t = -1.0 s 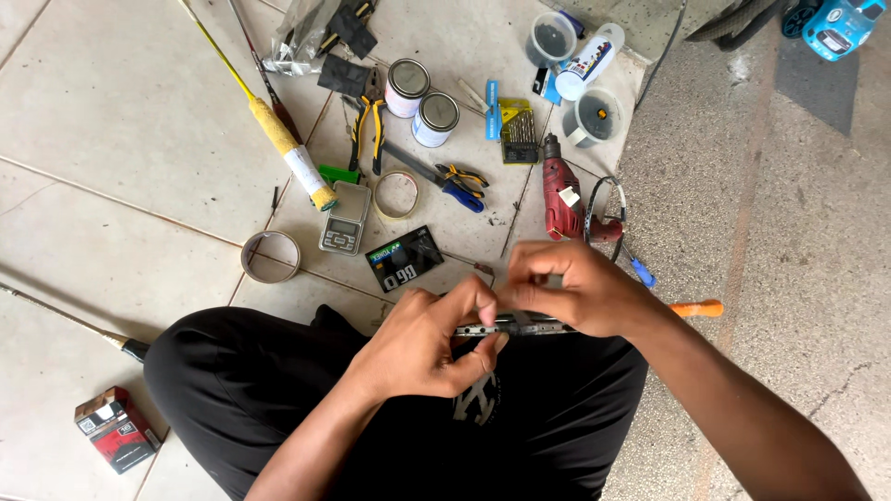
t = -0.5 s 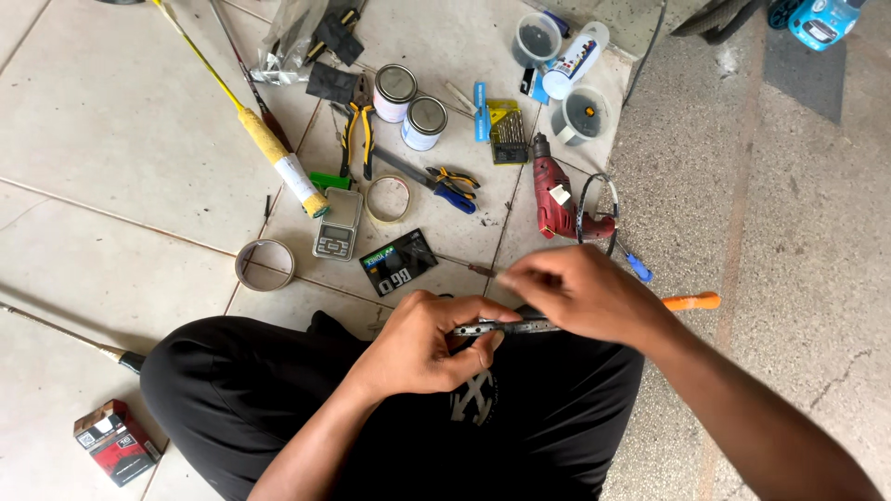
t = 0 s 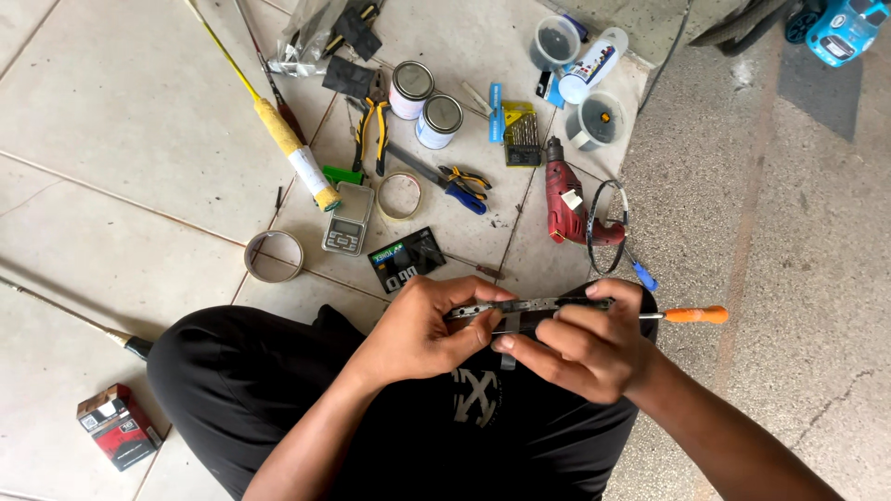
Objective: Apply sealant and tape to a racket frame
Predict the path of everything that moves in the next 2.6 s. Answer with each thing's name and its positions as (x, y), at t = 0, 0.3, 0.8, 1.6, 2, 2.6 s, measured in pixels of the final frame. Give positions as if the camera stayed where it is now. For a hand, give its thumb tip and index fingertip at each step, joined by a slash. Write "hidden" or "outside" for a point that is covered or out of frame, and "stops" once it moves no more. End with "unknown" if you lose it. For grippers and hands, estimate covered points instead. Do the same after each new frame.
badminton racket with orange grip: (554, 305) (545, 319) (547, 335) (544, 307) (547, 301) (542, 292)
dark grey tape strip: (510, 334) (517, 321) (528, 334) (504, 296) (502, 293) (496, 289)
left hand: (495, 316)/(514, 301) (497, 338)/(515, 280) (507, 347)/(522, 333) (485, 297)/(492, 307) (482, 295)/(490, 309) (479, 289)/(482, 290)
right hand: (515, 339)/(512, 349) (512, 309)/(510, 306) (527, 302)/(532, 320) (492, 316)/(502, 318) (495, 313)/(500, 309) (498, 293)/(500, 289)

